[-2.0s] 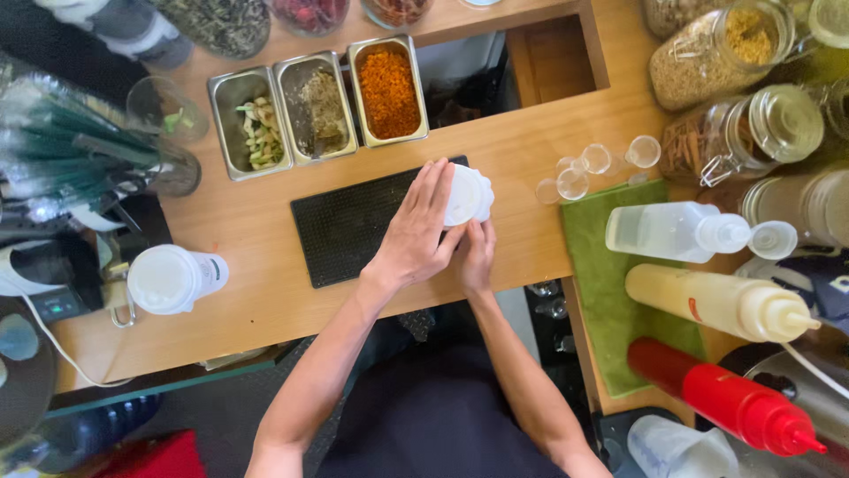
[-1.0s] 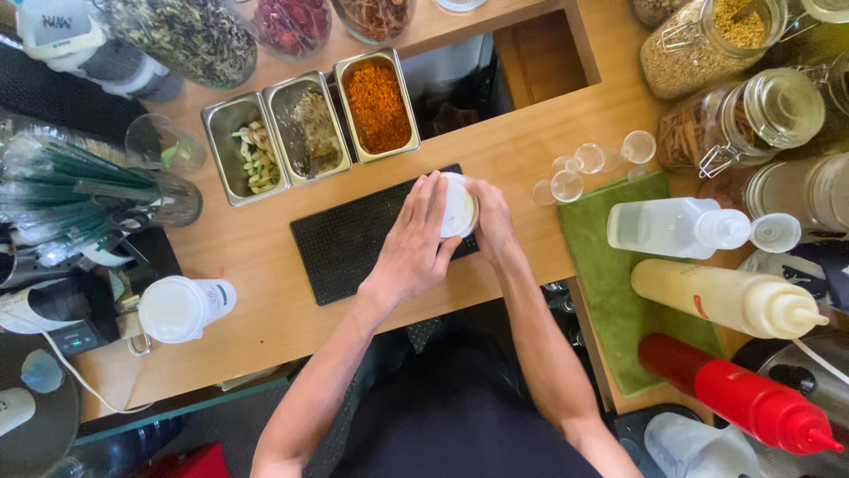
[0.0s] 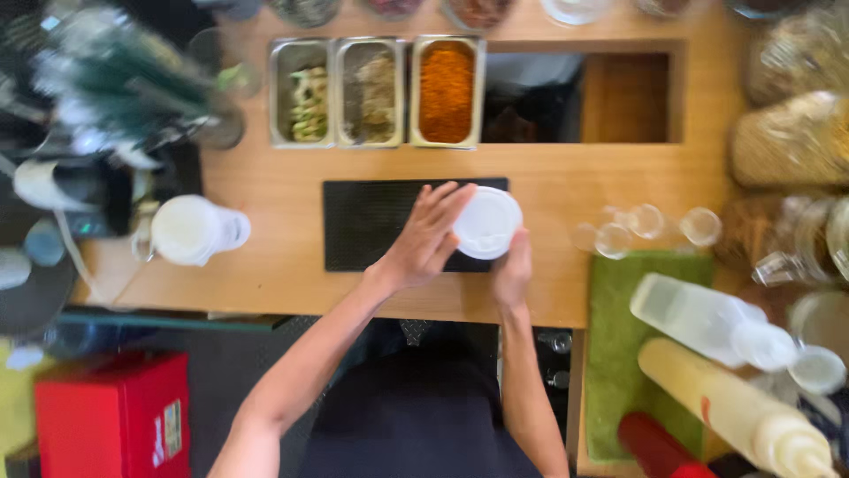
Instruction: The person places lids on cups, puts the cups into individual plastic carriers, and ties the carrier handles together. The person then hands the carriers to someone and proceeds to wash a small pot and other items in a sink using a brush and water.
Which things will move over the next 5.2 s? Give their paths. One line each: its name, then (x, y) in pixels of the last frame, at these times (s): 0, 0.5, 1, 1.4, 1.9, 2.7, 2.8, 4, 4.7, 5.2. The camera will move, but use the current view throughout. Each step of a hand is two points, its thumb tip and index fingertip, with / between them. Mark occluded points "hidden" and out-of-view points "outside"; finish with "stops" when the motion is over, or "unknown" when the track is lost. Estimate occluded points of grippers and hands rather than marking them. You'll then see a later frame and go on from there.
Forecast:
white lidded cup: (483, 223) (480, 213) (480, 213) (480, 213) (480, 213) (480, 213) (480, 213) (471, 200) (514, 200) (514, 200)
strip of clear tape: hidden hidden hidden (112, 273) (147, 290) (477, 205) (478, 194) (472, 198) hidden hidden
left hand: (461, 235)/(469, 191) (232, 300)/(231, 302) (162, 217)/(136, 207) (136, 198)/(190, 204) (138, 240)/(146, 231) (395, 178)/(409, 187) (399, 170)/(413, 187) (437, 208)/(442, 165) (165, 230)/(176, 221) (123, 196)/(191, 204)
right hand: (525, 228)/(503, 204) (279, 279)/(282, 258) (162, 184)/(188, 178) (118, 324)/(139, 328) (152, 357)/(168, 358) (563, 228)/(576, 203) (565, 209)/(580, 191) (493, 234)/(500, 203) (130, 182)/(162, 176) (122, 220)/(161, 228)

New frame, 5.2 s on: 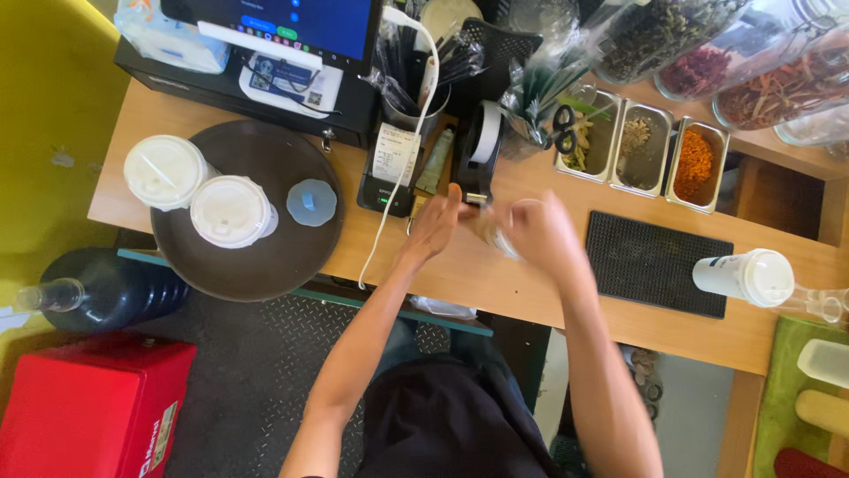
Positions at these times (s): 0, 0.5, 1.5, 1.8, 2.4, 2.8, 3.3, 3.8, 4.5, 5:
white lidded cup: (747, 278) (747, 278) (757, 260) (753, 273) (778, 263) (778, 263) (778, 263) (716, 263) (725, 239) (725, 239)
strip of clear tape: (479, 208) (459, 288) (769, 214) (782, 214) (770, 267) (765, 263) (738, 260) (696, 263) hidden hidden
drawer with teal front: (312, 291) (312, 291) (312, 291) (312, 291) (312, 291) (312, 291) (312, 291) (312, 291) (312, 291) (357, 271)
left hand: (460, 188)/(473, 208) (461, 218)/(448, 223) (738, 191)/(721, 181) (757, 153)/(739, 163) (717, 204)/(718, 220) (706, 204)/(704, 199) (698, 217)/(698, 213) (683, 237)/(678, 239) (659, 316)/(650, 291) (341, 300)/(343, 288)
right hand: (489, 211)/(513, 227) (470, 342)/(475, 353) (778, 294)/(793, 238) (748, 289)/(801, 256) (837, 316)/(823, 317) (844, 300)/(829, 269) (794, 293)/(787, 277) (714, 279)/(719, 275) (652, 329)/(658, 303) (383, 321)/(373, 311)

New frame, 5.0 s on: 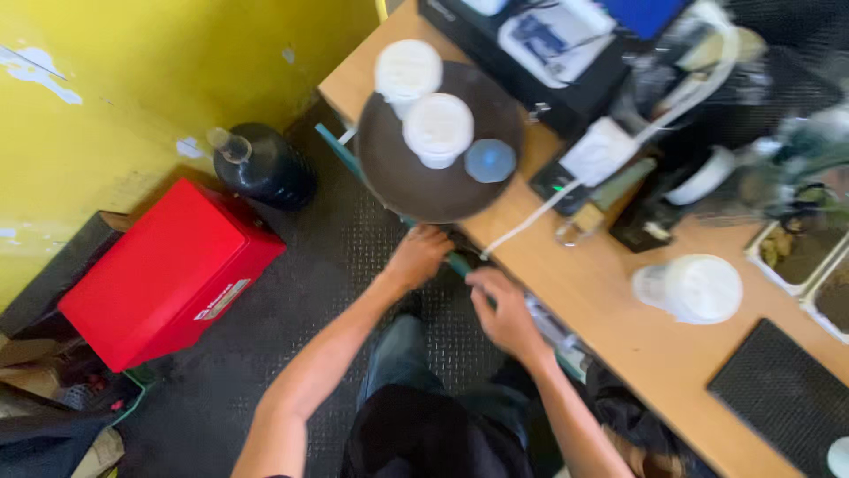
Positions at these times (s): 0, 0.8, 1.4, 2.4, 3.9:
drawer with teal front: (444, 248) (420, 228) (429, 241) stops
left hand: (436, 256)/(444, 248) (413, 263)/(421, 247) (385, 197)/(385, 192) (414, 201)/(419, 196) (421, 209)/(439, 196)
right hand: (475, 289)/(471, 276) (404, 210)/(416, 193) (414, 215)/(421, 210) (432, 215)/(433, 206) (413, 224)/(423, 225)

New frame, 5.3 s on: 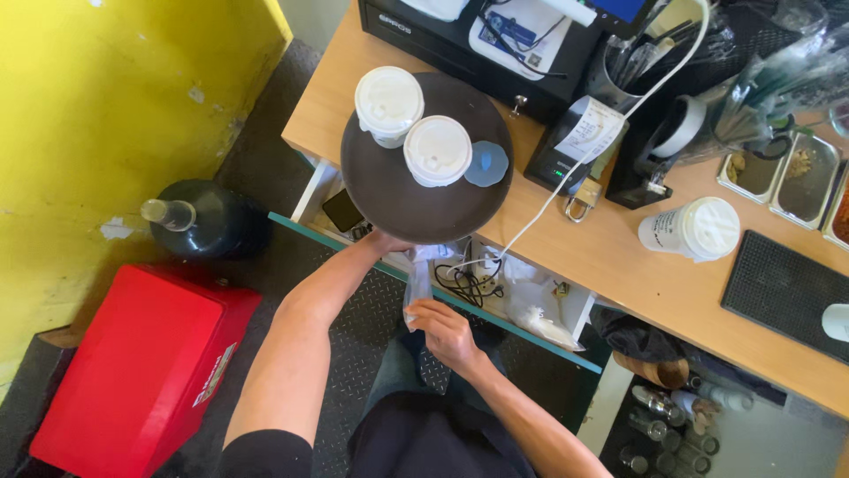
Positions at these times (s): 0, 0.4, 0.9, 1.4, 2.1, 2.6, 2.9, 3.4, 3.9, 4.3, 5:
drawer with teal front: (442, 272) (442, 272) (442, 272) (442, 272) (442, 272) (442, 272) (465, 265) (438, 261) stops
translucent plastic cup carrier bag: (419, 281) (435, 272) (457, 257) (456, 274) (726, 314) (727, 317) (794, 312) (718, 289) (707, 309) (712, 315) (684, 324)
left hand: (408, 196)/(435, 199) (431, 239)/(437, 217) (441, 280)/(451, 253) (454, 268)/(454, 264) (443, 277)/(446, 256) (443, 265)/(441, 253) (550, 316)/(540, 290) (743, 297)/(751, 291) (707, 293)/(678, 285) (724, 353)/(723, 348) (644, 314)/(651, 310)
right hand: (419, 317)/(416, 320) (444, 295)/(431, 288) (471, 259)/(461, 251) (465, 276)/(458, 273) outside (814, 349)/(824, 352) outside/(822, 297) outside/(815, 409) (728, 345)/(714, 339) (718, 353)/(717, 360) (739, 327)/(709, 304)

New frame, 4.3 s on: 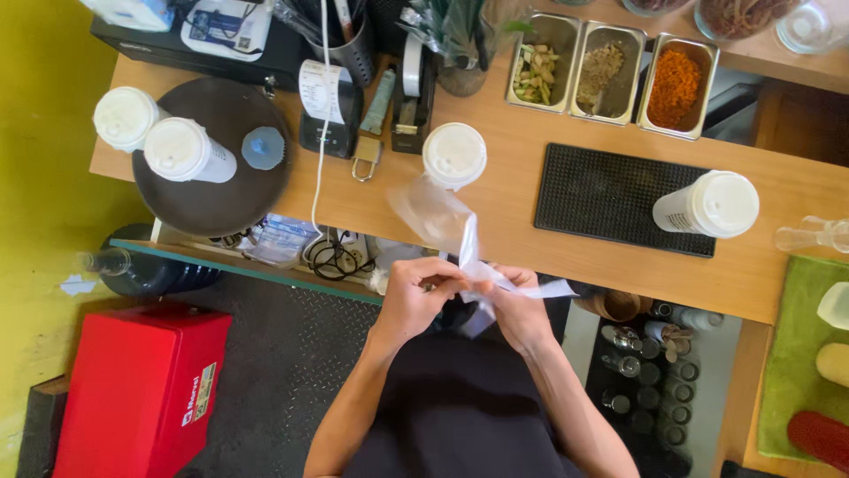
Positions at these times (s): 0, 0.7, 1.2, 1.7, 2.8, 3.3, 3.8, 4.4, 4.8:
translucent plastic cup carrier bag: (458, 248) (439, 264) (433, 249) (430, 254) (418, 246) (429, 247) (426, 235) (441, 234) (449, 230)
left hand: (466, 282)/(464, 278) (415, 262)/(418, 257) (416, 248)/(392, 236) (423, 251)/(403, 234) (416, 258)/(399, 232) (401, 239)/(420, 216) (422, 230)/(419, 211) (418, 220)/(411, 207) (427, 215)/(414, 197)
right hand: (479, 282)/(482, 289) (463, 255)/(455, 238) (462, 237)/(467, 230) (459, 251)/(471, 241) (435, 231)/(448, 214) (448, 245)/(448, 226) (440, 248)/(438, 227) (438, 202)/(424, 181) (445, 192)/(414, 152)

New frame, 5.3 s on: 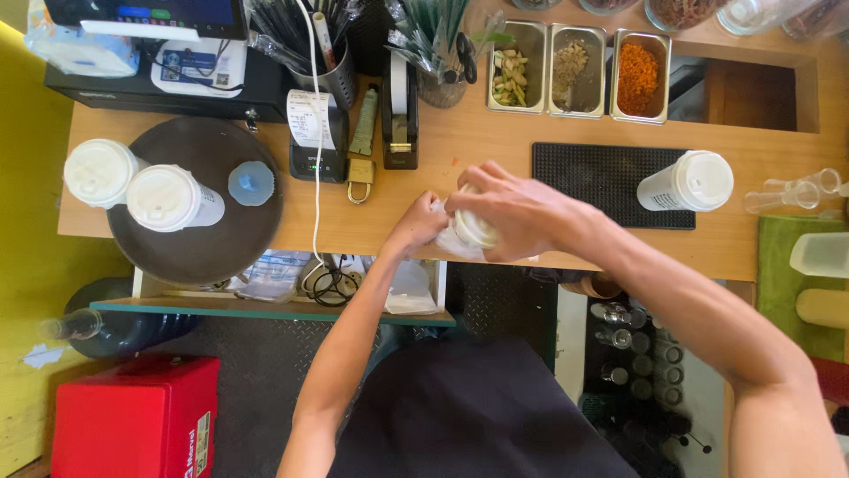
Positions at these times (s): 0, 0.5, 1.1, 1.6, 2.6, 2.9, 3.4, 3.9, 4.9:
white lidded cup: (474, 220) (460, 228) (458, 228) (454, 218) (474, 216) (470, 221) (477, 211) stops
translucent plastic cup carrier bag: (458, 238) (441, 222) (452, 222) (445, 220) (475, 223) (472, 223) (479, 210) stops
left hand: (452, 218)/(445, 206) (440, 244)/(444, 214) (473, 240)/(449, 193) (465, 267)/(444, 195) (468, 235)/(446, 214) (447, 208)/(430, 189) (449, 222)/(432, 199) (443, 205)/(425, 180) (467, 236)/(472, 209)
right hand: (494, 259)/(444, 209) (470, 262)/(452, 214) (469, 264)/(441, 214) (463, 261)/(438, 185) (483, 216)/(500, 202) (531, 178)/(521, 176) (613, 174)/(610, 160) (665, 215)/(671, 143) (704, 209)/(670, 141)

